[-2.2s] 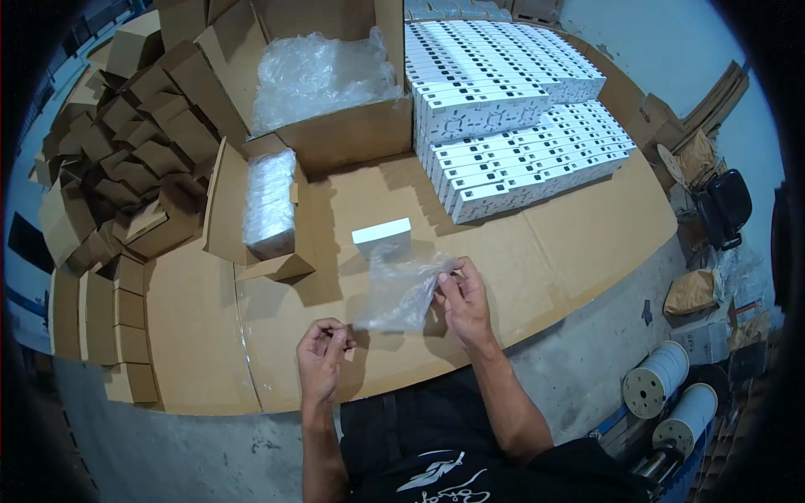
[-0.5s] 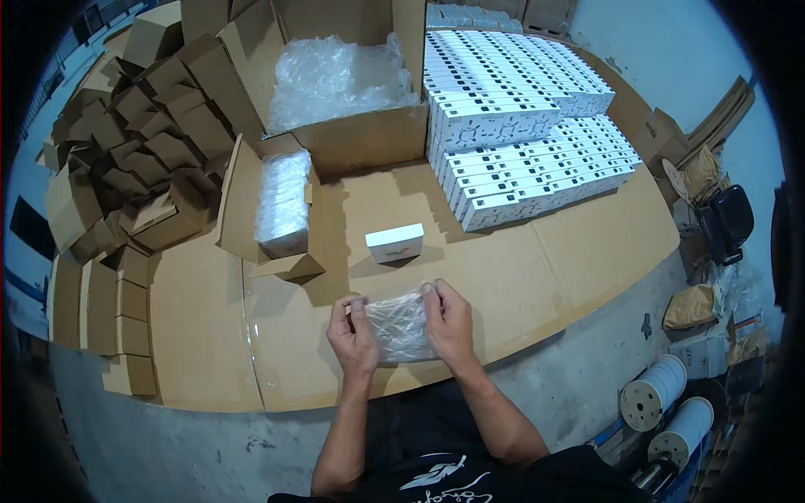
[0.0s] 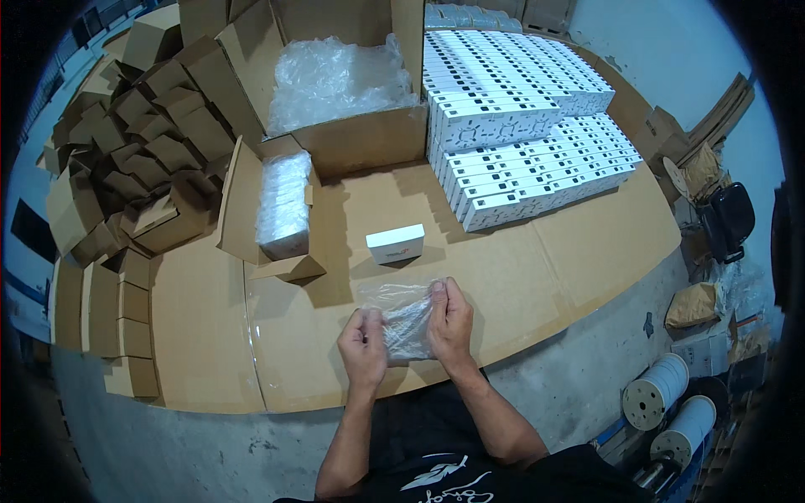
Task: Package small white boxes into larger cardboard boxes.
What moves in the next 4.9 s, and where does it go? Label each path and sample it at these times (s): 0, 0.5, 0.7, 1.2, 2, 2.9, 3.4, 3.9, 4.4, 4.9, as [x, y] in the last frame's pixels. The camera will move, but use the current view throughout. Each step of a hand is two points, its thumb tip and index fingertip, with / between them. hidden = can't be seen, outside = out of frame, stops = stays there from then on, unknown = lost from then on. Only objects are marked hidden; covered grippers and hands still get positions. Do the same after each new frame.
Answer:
clear plastic bag: [402, 322] [414, 322] [414, 324] [403, 322] [406, 327] [401, 309] stops
small white box with red logo: [395, 244] [395, 244] [395, 244] [395, 244] [395, 244] [395, 244] [408, 232] [398, 233] [407, 255] [398, 283]
left hand: [374, 311]/[382, 322] [371, 309]/[370, 300] [375, 312]/[380, 313] [379, 308]/[380, 310] [410, 317]/[377, 308] [409, 338]/[382, 306] [401, 329]/[370, 302] [401, 330]/[371, 303] [399, 326]/[367, 301] [391, 316]/[370, 301]
right hand: [438, 282]/[436, 297] [442, 280]/[434, 297] [449, 280]/[435, 297] [445, 276]/[448, 265] [393, 300]/[395, 288] [417, 246]/[403, 215] [430, 239]/[428, 222] [432, 240]/[441, 231] [439, 249]/[447, 239] [420, 268]/[425, 254]

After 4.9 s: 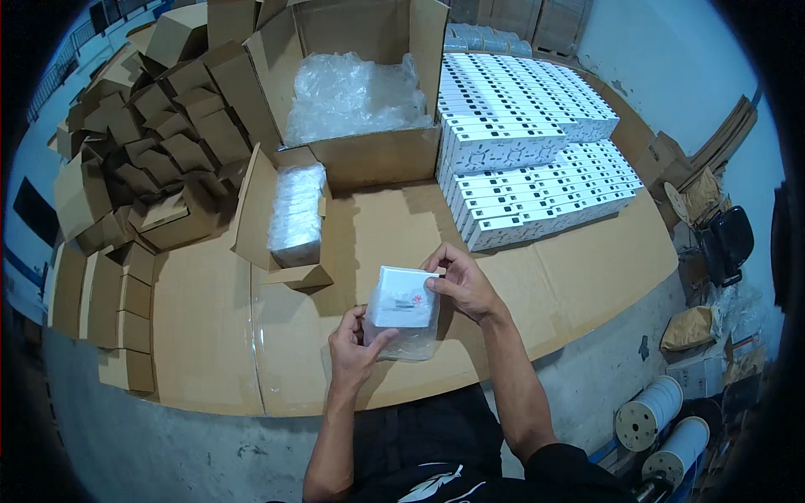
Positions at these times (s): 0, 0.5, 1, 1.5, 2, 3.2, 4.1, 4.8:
clear plastic bag: [401, 322] [399, 308] [397, 307] [399, 302] [401, 307] [398, 303] [399, 306] [298, 230]
small white box with red logo: [405, 297] [392, 288] [397, 311] [398, 303] [402, 306] [403, 303] [399, 306] [301, 230]
left hand: [395, 329]/[376, 314] [376, 303]/[378, 300] [371, 295]/[377, 291] [363, 293]/[370, 286] [385, 313]/[385, 302] [379, 291]/[364, 275] [393, 310]/[391, 293] [378, 337]/[372, 320]
right hand: [427, 284]/[432, 271] [418, 301]/[414, 284] [416, 288]/[409, 291] [428, 283]/[409, 278] [415, 315]/[410, 300] [422, 306]/[415, 287] [421, 309]/[414, 290] [334, 237]/[331, 225]

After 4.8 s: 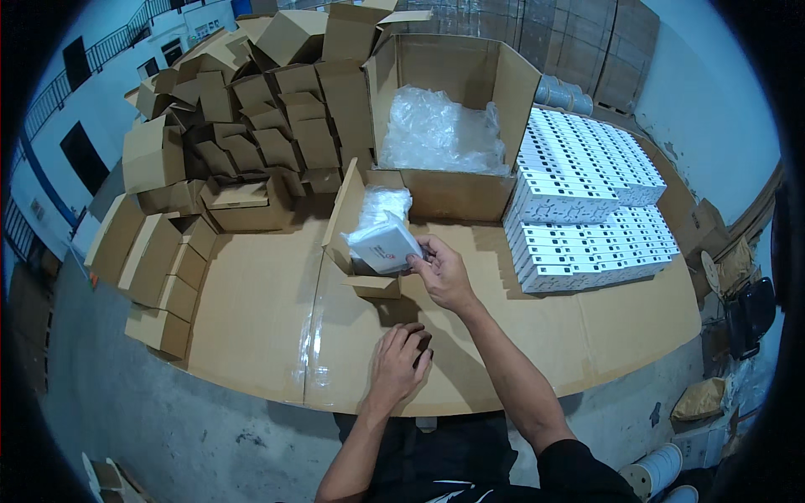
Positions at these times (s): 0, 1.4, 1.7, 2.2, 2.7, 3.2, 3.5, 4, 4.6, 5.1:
clear plastic bag: [382, 244] [366, 272] [375, 272] stops
small white box with red logo: [385, 245] [366, 274] [376, 273] stops
small white box with red logo: hidden hidden hidden hidden hidden [651, 275] [655, 290] [569, 300] [464, 274] [462, 272]
left hand: [428, 354]/[426, 337] [427, 351]/[423, 336] [424, 352]/[421, 336] [414, 350]/[413, 337] [412, 345]/[408, 334] [410, 346]/[404, 335] [410, 346]/[404, 333] [428, 345]/[427, 324] [442, 283]/[442, 271] [442, 285]/[439, 266]
right hand: [410, 257]/[409, 246] [385, 285]/[384, 271] [392, 287]/[383, 265] [580, 258]/[588, 231] [658, 272]/[665, 252] [657, 287]/[662, 268] [659, 301]/[664, 288] [572, 310]/[581, 295] [477, 295]/[477, 281] [478, 287]/[486, 281]

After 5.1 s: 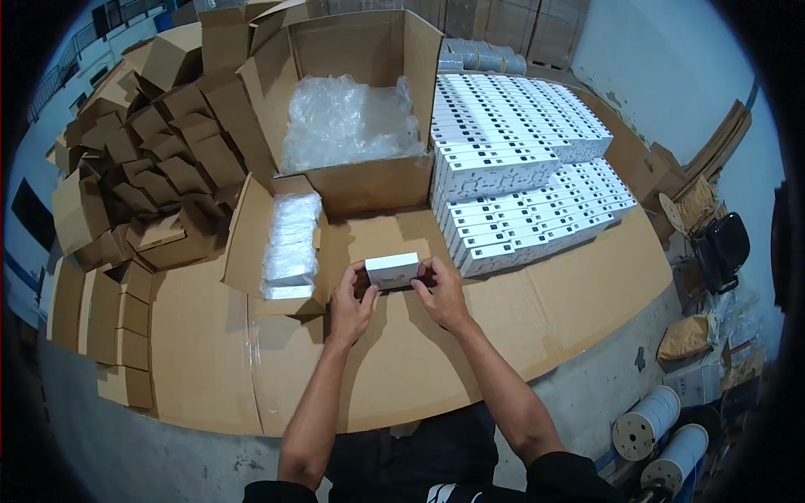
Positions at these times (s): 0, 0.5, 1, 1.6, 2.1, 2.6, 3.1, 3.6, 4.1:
clear plastic bag: hidden hidden hidden hidden [340, 89] [392, 278] [403, 336] [381, 332] [391, 342]
left hand: [375, 287]/[369, 267] [380, 292]/[365, 267] [393, 191]/[379, 172] [337, 113]/[326, 113] [329, 73]/[322, 77] [350, 273]/[348, 279] [376, 329]/[381, 335] [350, 322]/[359, 333] [356, 327]/[362, 335]
right hand: [415, 281]/[422, 274] [420, 294]/[424, 272] [432, 323]/[433, 298] [426, 325]/[428, 303] [427, 322]/[428, 301] [408, 328]/[445, 297] [417, 334]/[413, 330] [410, 346]/[419, 328] [412, 326]/[420, 314]

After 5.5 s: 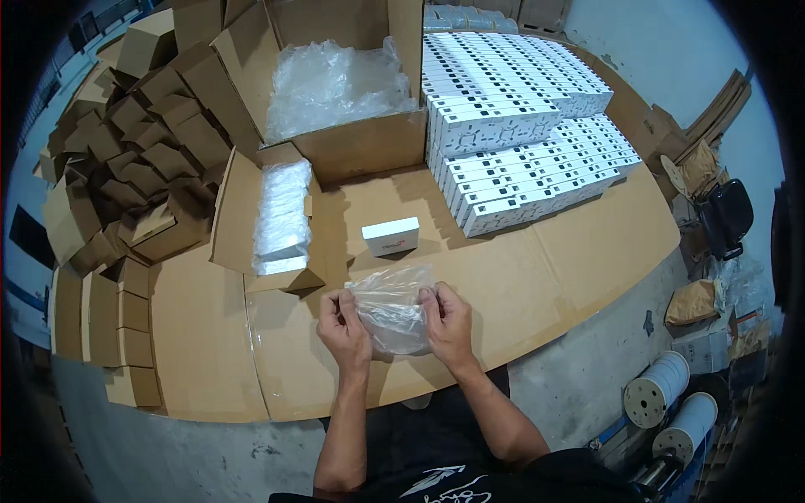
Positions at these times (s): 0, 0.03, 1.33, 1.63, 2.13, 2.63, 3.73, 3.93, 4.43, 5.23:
small white box with red logo: [391, 236] [391, 236] [391, 236] [391, 236] [391, 236] [391, 236] [391, 236] [391, 236] [407, 192] [389, 256]
clear plastic bag: [391, 309] [392, 308] [397, 327] [400, 320] [399, 318] [395, 313] [391, 295] [382, 293] [386, 295] [387, 300]
left hand: [348, 292]/[350, 292] [347, 292]/[350, 292] [400, 314]/[375, 296] [414, 328]/[377, 293] [410, 326]/[375, 294] [405, 326]/[384, 301] stops
right hand: [419, 293]/[421, 297] [422, 292]/[424, 298] [396, 301]/[396, 291] [395, 300]/[392, 288] [395, 325]/[383, 301] [398, 310]/[367, 289] [440, 213]/[417, 188] [431, 235]/[407, 215] [434, 210]/[442, 197] [417, 243]/[421, 229]

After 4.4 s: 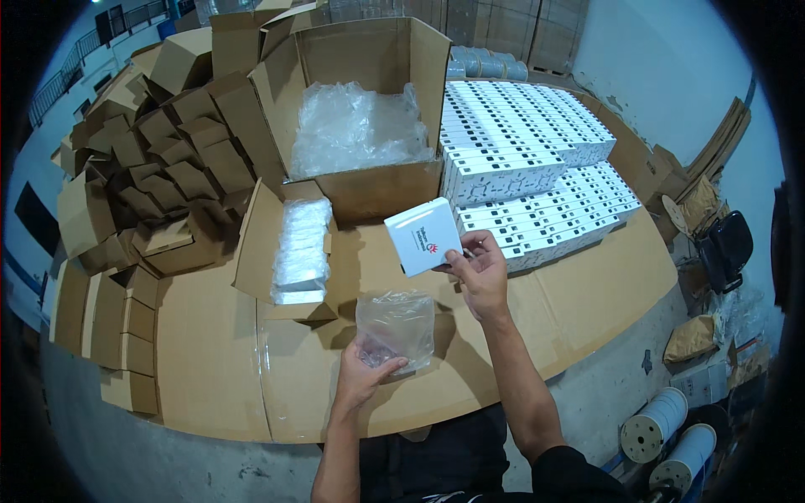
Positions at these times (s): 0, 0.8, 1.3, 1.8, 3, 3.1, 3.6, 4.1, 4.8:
small white box with red logo: [424, 236] [404, 295] [404, 309] [411, 333] [416, 346] [417, 343] [416, 339] [421, 342] [421, 281]
clear plastic bag: [396, 331] [397, 335] [402, 337] [409, 329] [408, 342] [409, 339] [408, 335] [420, 340] [419, 279]
left hand: [407, 360]/[390, 335] [409, 358]/[390, 334] [379, 320]/[385, 317] [386, 309]/[392, 305] [391, 336]/[381, 343] [392, 332]/[382, 337] [392, 327]/[365, 311] [402, 343]/[410, 327] [400, 356]/[376, 322]
right hand: [447, 254]/[455, 242] [429, 284]/[434, 271] [426, 286]/[425, 278] [428, 304]/[416, 297] [432, 335]/[440, 340] [434, 331]/[442, 333] [433, 344]/[427, 330] [432, 342]/[428, 327] [444, 292]/[439, 278]

